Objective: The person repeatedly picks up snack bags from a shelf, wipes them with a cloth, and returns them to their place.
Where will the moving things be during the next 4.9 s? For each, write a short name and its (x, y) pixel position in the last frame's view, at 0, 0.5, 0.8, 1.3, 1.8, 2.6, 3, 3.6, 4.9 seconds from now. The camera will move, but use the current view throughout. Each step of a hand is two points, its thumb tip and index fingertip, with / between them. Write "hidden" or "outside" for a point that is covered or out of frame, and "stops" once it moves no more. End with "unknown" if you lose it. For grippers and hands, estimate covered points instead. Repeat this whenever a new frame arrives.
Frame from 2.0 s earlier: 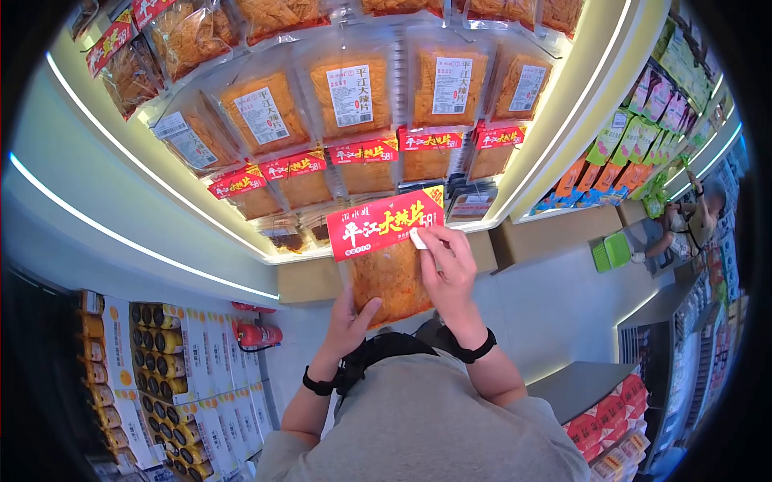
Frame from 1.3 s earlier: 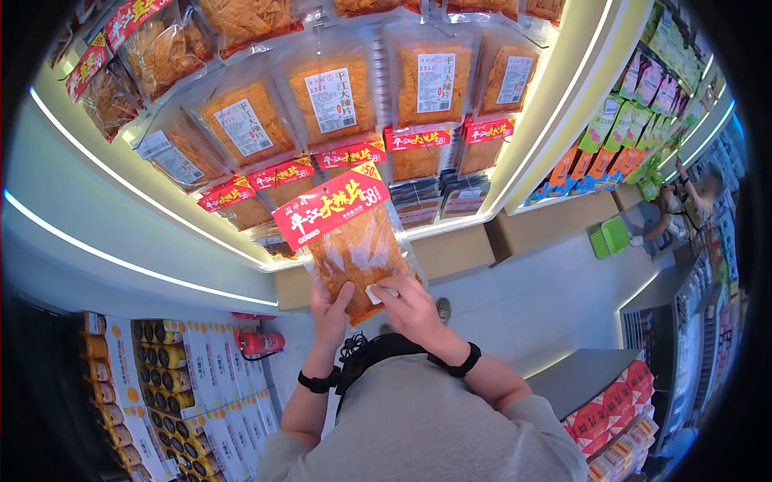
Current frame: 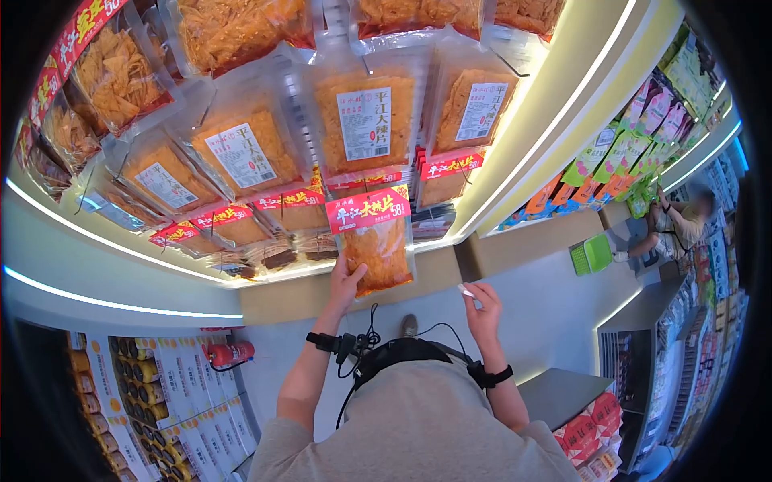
small white cloth: (464, 289) (474, 276) (482, 272) (478, 269) (466, 270) (489, 277) (481, 272) (479, 264) (481, 272)
orange snack bag with red header: (374, 241) (368, 211) (362, 203) (366, 195) stops
left hand: (365, 265)/(357, 246) (361, 230)/(356, 220) (355, 237)/(344, 234) (379, 259)/(372, 255) (342, 281)/(336, 277) (365, 246)/(343, 231) (364, 250)/(343, 234) (364, 255)/(346, 246) (377, 260)/(368, 261)
right hand: (467, 293)/(468, 286) (476, 279)/(476, 271) (483, 275)/(484, 267) (479, 272)/(480, 264) (466, 274)/(466, 267) (488, 280)/(488, 274) (481, 274)/(481, 268) (478, 267)/(478, 262) (481, 275)/(480, 268)

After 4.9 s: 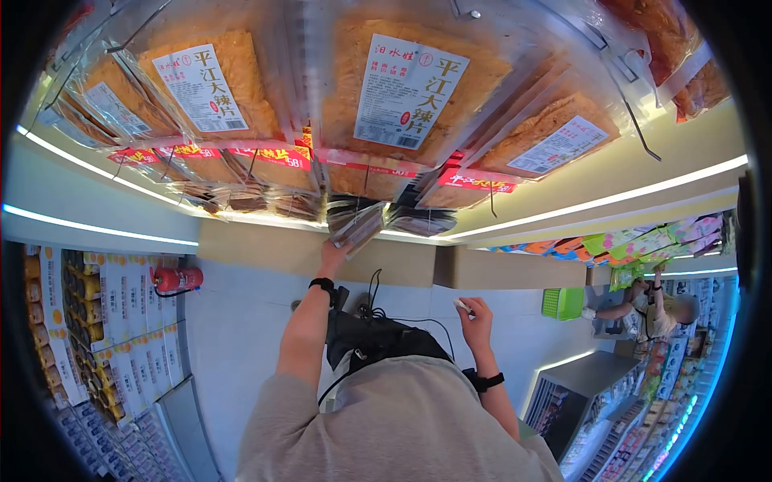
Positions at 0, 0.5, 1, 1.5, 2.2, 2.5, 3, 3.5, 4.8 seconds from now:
small white cloth: (461, 304) (437, 300) (339, 270) (257, 291) (227, 364) (208, 380) (261, 373) (256, 373) (414, 376)
silver-edged snack bag with red stripe: (358, 229) (345, 255) (301, 279) (251, 331) (200, 318) (209, 313) (223, 329) (245, 355) (349, 261)
left hand: (353, 241)/(343, 237) (330, 257)/(330, 256) (276, 278)/(284, 265) (228, 326)/(237, 303) (175, 313)/(183, 294) (177, 311)/(184, 287) (193, 322)/(200, 300) (215, 340)/(222, 318) (335, 248)/(334, 250)
right hand: (459, 307)/(461, 300) (437, 304)/(438, 297) (353, 280)/(345, 264) (264, 309)/(249, 295) (243, 374)/(228, 367) (230, 387)/(211, 381) (274, 384)/(259, 377) (273, 391)/(258, 381) (414, 380)/(417, 373)

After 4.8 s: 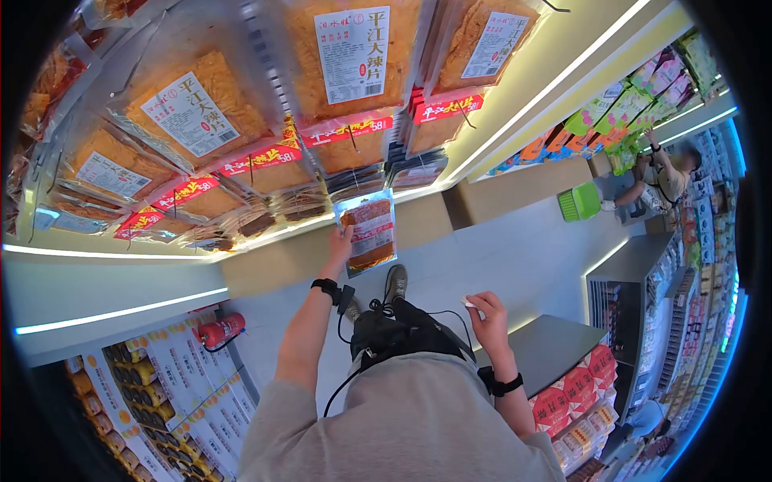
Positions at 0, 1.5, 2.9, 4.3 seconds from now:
small white cloth: (469, 302) (458, 271) (446, 287) (302, 324)
silver-edged snack bag with red stripe: (368, 231) (358, 193) stops
dark red snack bag with white label: (302, 207) (302, 207) (301, 218) (255, 342)
left hand: (351, 225)/(351, 228) (310, 227)/(294, 223) (294, 227)/(294, 229) (258, 339)/(262, 330)
right hand: (471, 307)/(470, 298) (461, 276)/(459, 268) (447, 289)/(446, 282) (300, 328)/(292, 316)

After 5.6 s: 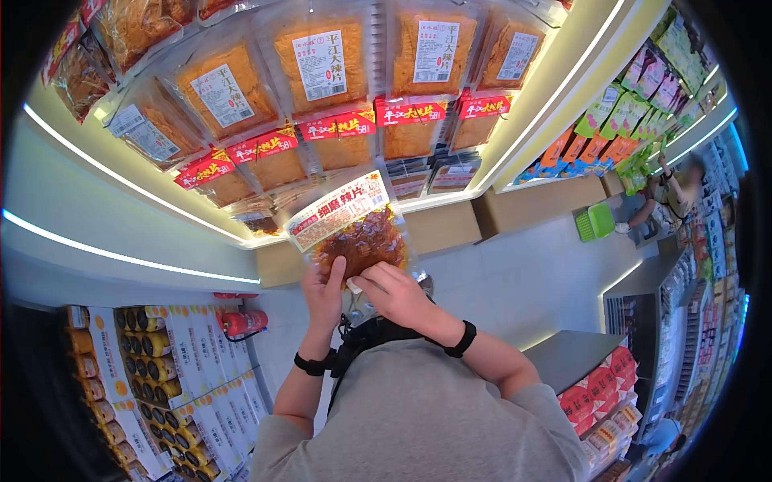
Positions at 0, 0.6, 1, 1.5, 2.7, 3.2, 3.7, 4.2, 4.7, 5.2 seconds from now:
small white cloth: (353, 284) (377, 252) (367, 241) (425, 257) (471, 270) (476, 269) (465, 261) (447, 259) (436, 241) (417, 288)
dark red snack bag with white label: (353, 236) (337, 233) (332, 237) (311, 230) (358, 223) (353, 204) (353, 193) stops
left hand: (340, 258)/(337, 252) (326, 254)/(320, 243) (324, 261)/(318, 249) (299, 247)/(295, 237) (345, 220)/(347, 221) (345, 211)/(339, 215) (335, 216)/(327, 212) (324, 266)/(325, 266) (297, 244)/(293, 241) (292, 212)/(289, 207)
right hand: (370, 287)/(358, 278) (385, 264)/(379, 246) (378, 252)/(372, 237) (426, 264)/(423, 255) (471, 272)/(471, 264) (475, 272)/(477, 265) (464, 264)/(465, 257) (447, 261)/(447, 255) (436, 242)/(435, 237) (417, 289)/(419, 285)

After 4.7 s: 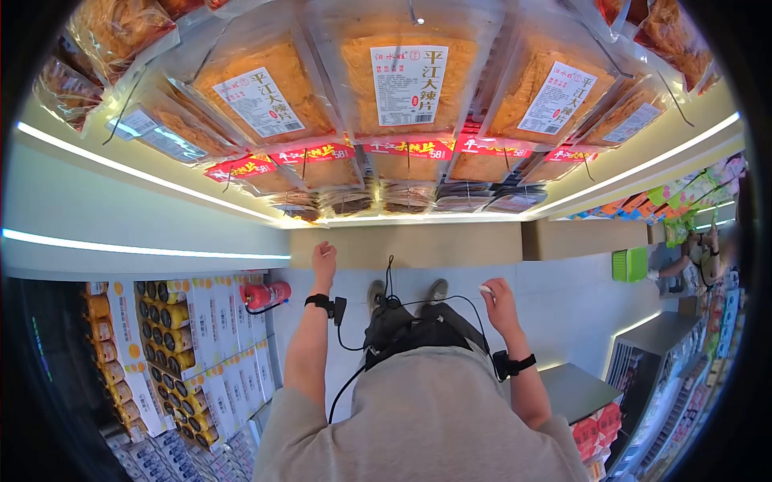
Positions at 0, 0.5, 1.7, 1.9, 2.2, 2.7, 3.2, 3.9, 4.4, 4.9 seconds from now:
small white cloth: (485, 289) (453, 330) (368, 310) (369, 319) (387, 322) (314, 312) (323, 298) (349, 288) (327, 289) (305, 290)
dark red snack bag with white label: (347, 204) (351, 205) (348, 275) (345, 292) (359, 290) (373, 290) (365, 293) (355, 279) (342, 262) (321, 244)
left hand: (337, 248)/(332, 242) (336, 212)/(333, 204) (315, 247)/(321, 252) (297, 262)/(308, 260) (327, 308)/(338, 287) (332, 320)/(336, 282) (328, 314)/(314, 266) (323, 304)/(307, 256) (313, 283)/(293, 235) (297, 267)/(274, 228)
right hand: (485, 291)/(485, 285) (453, 331)/(456, 327) (369, 314)/(366, 302) (368, 322)/(363, 308) (384, 322)/(385, 305) (329, 324)/(314, 314) (330, 312)/(324, 302) (361, 301)/(355, 290) (338, 298)/(327, 287) (318, 298)/(306, 285)

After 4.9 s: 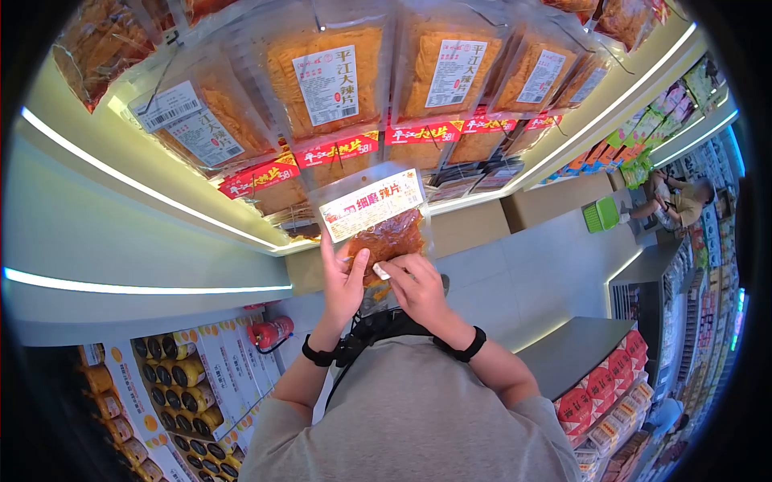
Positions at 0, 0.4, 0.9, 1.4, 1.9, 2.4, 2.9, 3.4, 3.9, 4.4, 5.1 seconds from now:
small white cloth: (381, 270) (424, 264) (484, 283) (487, 290) (482, 278) (495, 278) (494, 272) (512, 277) (558, 276) (585, 265) (594, 252)
dark red snack bag with white label: (378, 228) (369, 228) (359, 244) (357, 241) (354, 232) (347, 212) (346, 210) (355, 208) (355, 208) (355, 208) hidden
left hand: (366, 251)/(329, 220) (353, 250)/(344, 228) (346, 247)/(348, 244) (346, 243)/(346, 242) (344, 228)/(344, 228) (342, 219)/(338, 223) (339, 223)/(330, 223) (357, 271)/(355, 272) (421, 266)/(414, 267) (504, 192)/(494, 183) (495, 186)/(482, 177)
right hand: (393, 276)/(385, 263) (428, 270)/(426, 262) (482, 286)/(484, 280) (485, 292)/(488, 286) (480, 280)/(482, 273) (491, 280)/(495, 273) (491, 273)/(494, 268) (509, 279)/(512, 273) (556, 278)/(557, 274) (583, 266)/(585, 263) (592, 254)/(593, 251)

